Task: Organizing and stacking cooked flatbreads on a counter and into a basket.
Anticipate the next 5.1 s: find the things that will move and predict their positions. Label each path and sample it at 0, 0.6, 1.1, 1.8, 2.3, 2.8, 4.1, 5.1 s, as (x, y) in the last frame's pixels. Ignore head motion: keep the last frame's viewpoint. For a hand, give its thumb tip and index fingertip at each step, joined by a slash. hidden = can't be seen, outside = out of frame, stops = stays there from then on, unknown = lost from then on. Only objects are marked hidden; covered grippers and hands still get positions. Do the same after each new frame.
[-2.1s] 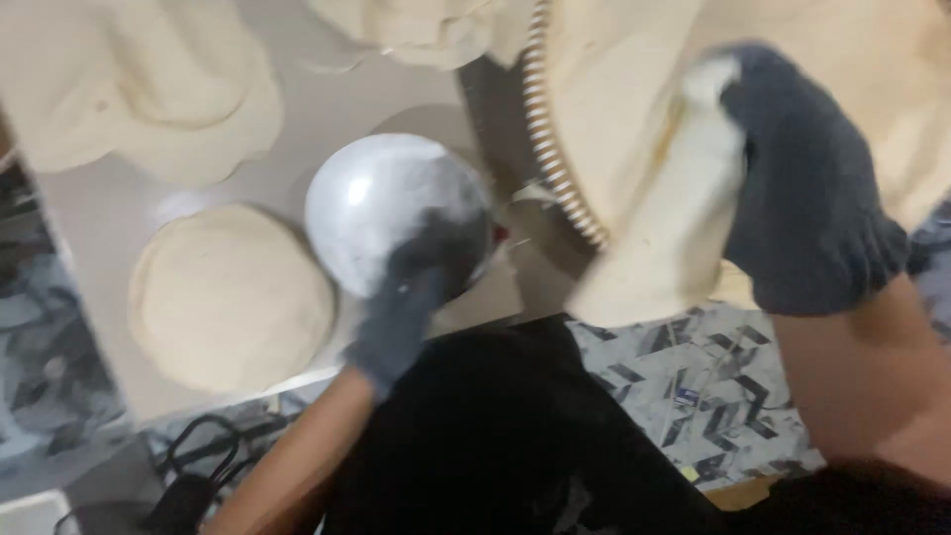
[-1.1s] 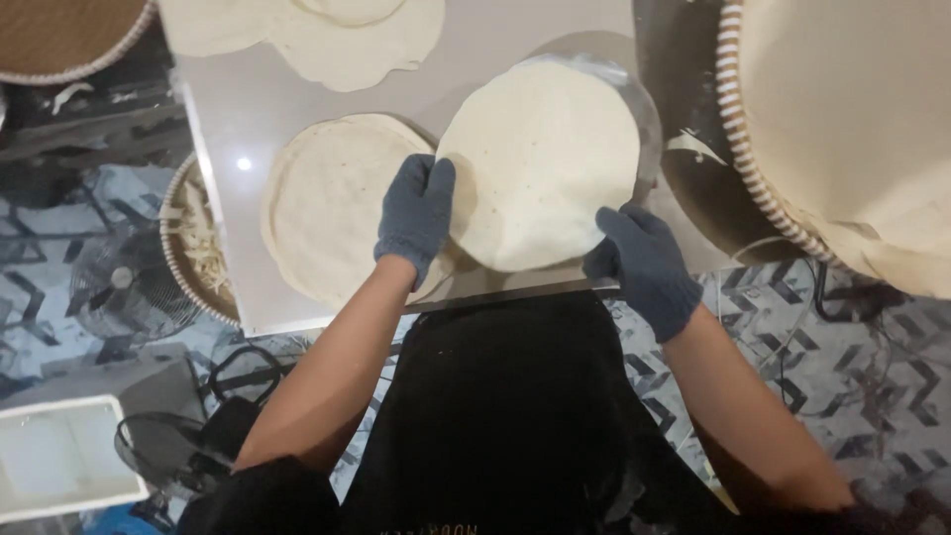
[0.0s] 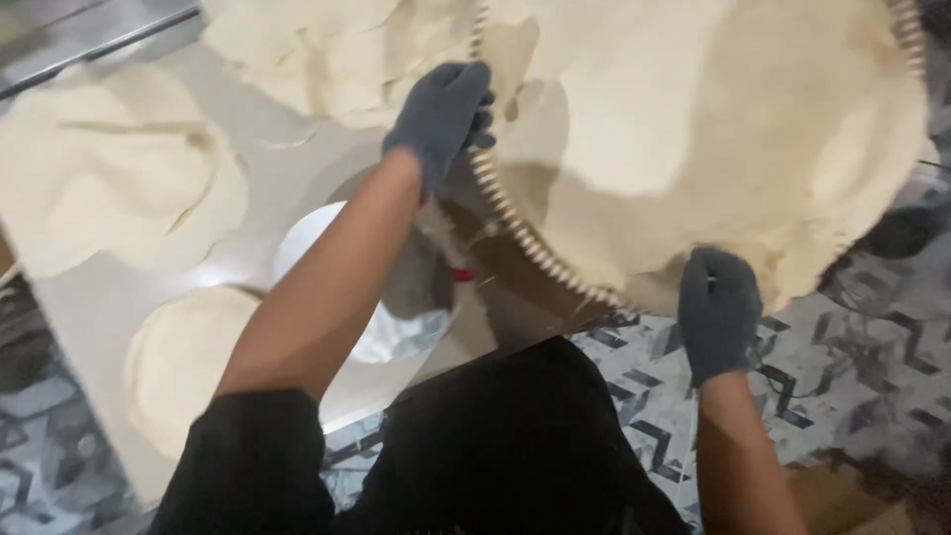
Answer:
plain pale flatbread with notched edge: hidden (616, 132) (634, 103) (653, 94) hidden hidden (432, 267) (276, 203)
left hand: (478, 67)/(486, 83) (512, 15)/(488, 17) (641, 44)/(632, 24) (669, 20)/outside unknown
right hand: (689, 262)/(691, 258) (628, 283)/(635, 271) (631, 267)/(634, 254) (629, 271)/(635, 257) (630, 271)/(636, 261) (673, 202)/(732, 146) (543, 299)/(551, 279) (445, 235)/(433, 202)

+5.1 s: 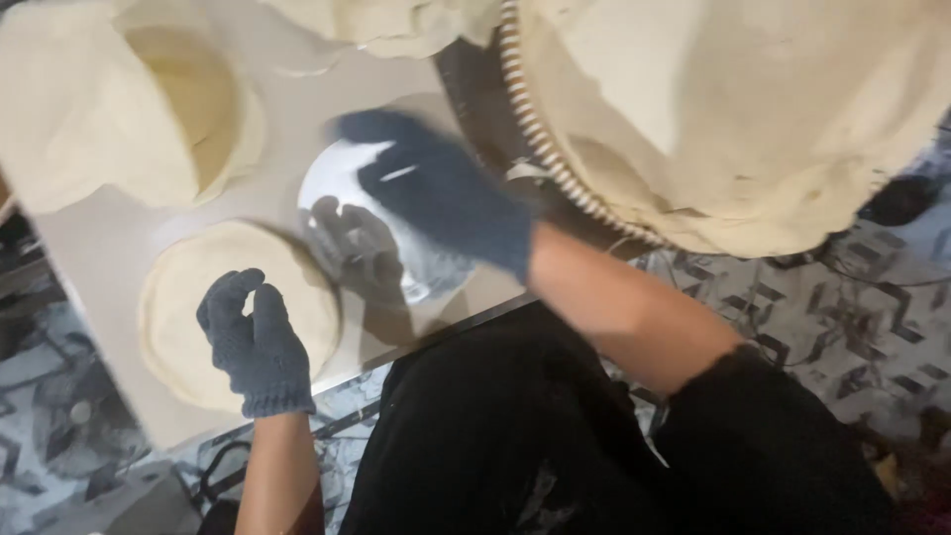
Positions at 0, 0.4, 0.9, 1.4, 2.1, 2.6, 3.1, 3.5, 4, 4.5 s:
flatbread with a few brown spots: (713, 82) (713, 82) (564, 99) (584, 100) (609, 132) (389, 279) (413, 266) (415, 266) (182, 204) (68, 153)
plain thin round flatbread: hidden hidden hidden hidden hidden hidden hidden hidden (664, 176) (620, 145)
left hand: (268, 297)/(257, 281) (274, 284)/(267, 271) (265, 271)/(258, 262) (283, 275)/(269, 262) (306, 296)/(292, 278) (362, 302)/(403, 271) (385, 312)/(391, 326) (378, 322)/(380, 333) (127, 324)/(140, 295) (215, 306)/(214, 294)
right hand: (366, 172)/(348, 139) (732, 61)/(742, 29) (734, 23)/(748, 5) (749, 21)/(764, 4) (747, 215)/(726, 176) (489, 178)/(469, 141) (514, 266)/(514, 270) (509, 281)/(519, 293) (375, 249)/(360, 236) (580, 109)/(584, 88)

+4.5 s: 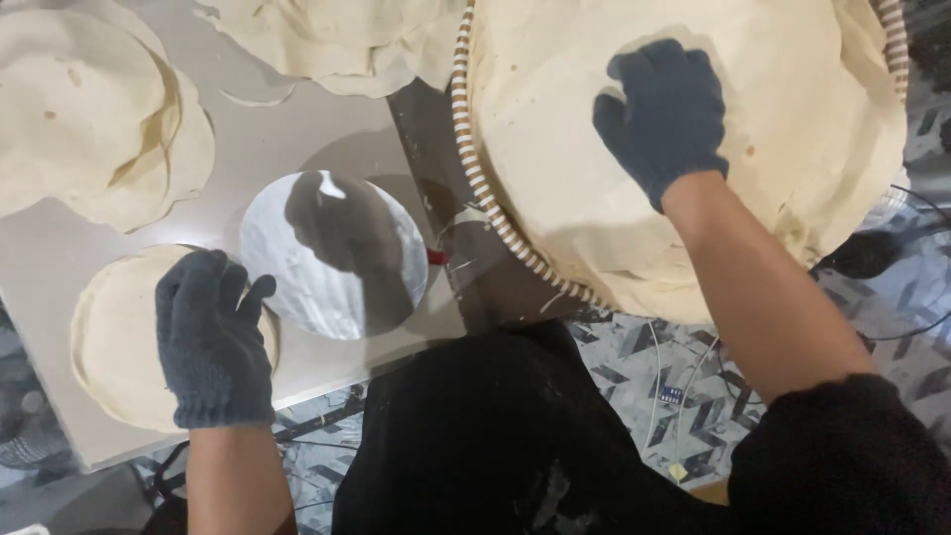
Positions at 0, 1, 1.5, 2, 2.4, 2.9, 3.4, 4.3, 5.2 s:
plain thin round flatbread: (654, 141) (653, 128) (637, 127) outside (830, 201) (441, 200) (460, 206) (111, 53) (111, 53)
flatbread with clustered brown spots: hidden hidden hidden hidden hidden hidden hidden (729, 81) (720, 52)
left hand: (197, 275)/(197, 262) (220, 239)/(217, 225) (219, 253)/(215, 238) (235, 273)/(229, 259) (411, 279)/(433, 264) (376, 250)/(384, 247) (391, 279)/(391, 289) (441, 48)/(446, 56) outside
right hand: (609, 101)/(615, 78) (652, 71)/(669, 70) (651, 38)/(683, 26) outside (765, 156)/(727, 145) (534, 223)/(536, 246) (548, 250)/(553, 267) (713, 230)/(720, 228) (655, 286)/(670, 278)

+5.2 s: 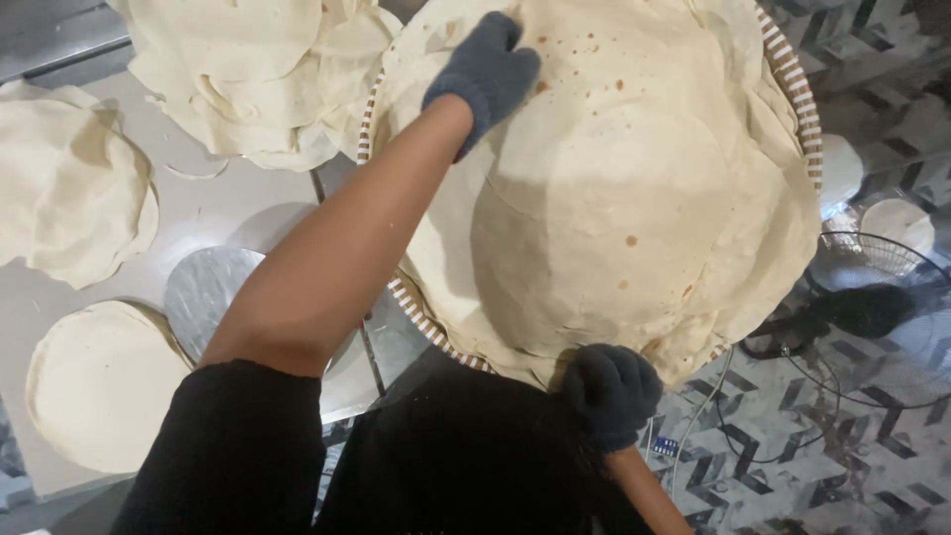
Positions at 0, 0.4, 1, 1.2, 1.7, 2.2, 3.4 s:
flatbread with clustered brown spots: (587, 134) (786, 154) (474, 372) (416, 374) (382, 313) (375, 343) (208, 425)
left hand: (532, 50)/(512, 30) (788, 157)/(801, 153) (365, 351)/(418, 322) (301, 364)/(330, 335) (316, 378)/(323, 393) (294, 387)/(300, 382) (137, 479)/(127, 492)
right hand: (574, 364)/(585, 355) (573, 357)/(583, 348) (517, 450)/(553, 379) (497, 376)/(494, 333) (474, 340)/(474, 348) (461, 372)/(457, 374) (390, 407)/(396, 406)

